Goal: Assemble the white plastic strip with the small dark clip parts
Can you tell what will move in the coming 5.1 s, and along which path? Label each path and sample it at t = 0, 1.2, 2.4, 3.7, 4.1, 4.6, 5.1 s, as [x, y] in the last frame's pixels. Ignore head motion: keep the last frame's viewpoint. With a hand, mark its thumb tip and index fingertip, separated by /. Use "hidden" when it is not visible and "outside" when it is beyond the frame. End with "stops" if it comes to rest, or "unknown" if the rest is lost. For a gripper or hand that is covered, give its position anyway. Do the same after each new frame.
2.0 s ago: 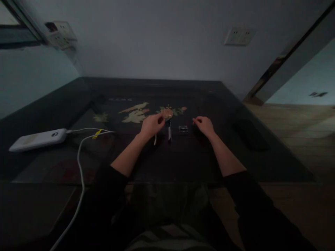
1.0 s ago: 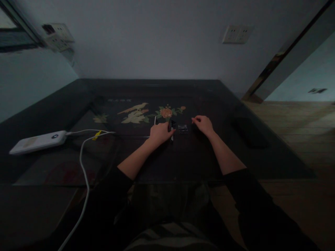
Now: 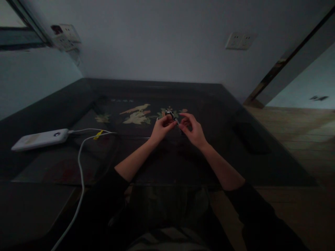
black and silver razor handle: [177, 123] [182, 124] [182, 122] [188, 118] [187, 123] [178, 125] [178, 126]
left hand: [178, 123]/[175, 122] [174, 119]/[175, 118] [175, 120]/[173, 118] [172, 118]/[171, 115] [174, 121]/[172, 115] [169, 119]/[166, 110] [169, 118]/[166, 111]
right hand: [179, 124]/[179, 116] [179, 126]/[174, 116] [181, 124]/[175, 115] [186, 119]/[184, 111] [185, 119]/[184, 118] [176, 122]/[176, 118] [176, 124]/[178, 122]

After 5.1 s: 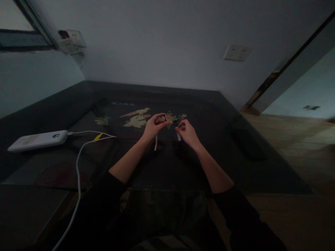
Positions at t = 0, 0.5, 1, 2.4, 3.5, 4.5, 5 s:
black and silver razor handle: [178, 131] [169, 134] [169, 134] [173, 140] stops
small dark razor cartridge: [164, 119] [160, 114] [160, 114] [164, 116] [176, 128] [177, 132] [177, 135]
slim white plastic brush: [156, 142] [156, 142] [156, 142] [179, 112] [189, 117] stops
left hand: [169, 123]/[166, 116] [165, 119]/[161, 111] [165, 119]/[161, 111] [168, 121]/[164, 113] [179, 134]/[177, 124] [178, 130]/[179, 133] [178, 136]/[174, 137]
right hand: [175, 128]/[178, 126] [169, 135]/[169, 132] [168, 135]/[168, 132] [178, 118]/[176, 124] [178, 127]/[178, 129] [177, 130]/[178, 132] [177, 134]/[178, 136]

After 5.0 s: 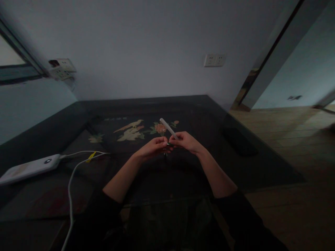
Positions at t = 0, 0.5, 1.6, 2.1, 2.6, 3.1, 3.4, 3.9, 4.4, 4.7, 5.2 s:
small dark razor cartridge: [168, 143] [168, 144] [157, 133] stops
slim white plastic brush: [169, 128] [169, 128] [167, 135] [166, 135] [167, 134] [166, 135] [166, 135] [166, 135] [166, 135] [166, 135] [164, 137]
left hand: [168, 144]/[166, 145] [169, 146]/[164, 145] [156, 135]/[153, 135] stops
right hand: [168, 142]/[169, 143] [167, 142]/[169, 143] [170, 143]/[167, 137] [170, 143]/[166, 138] [171, 143]/[167, 138] [170, 143]/[167, 139] [170, 143]/[166, 139] [170, 144]/[167, 139] [170, 144]/[167, 138] [170, 144]/[167, 139] [168, 146]/[165, 140]

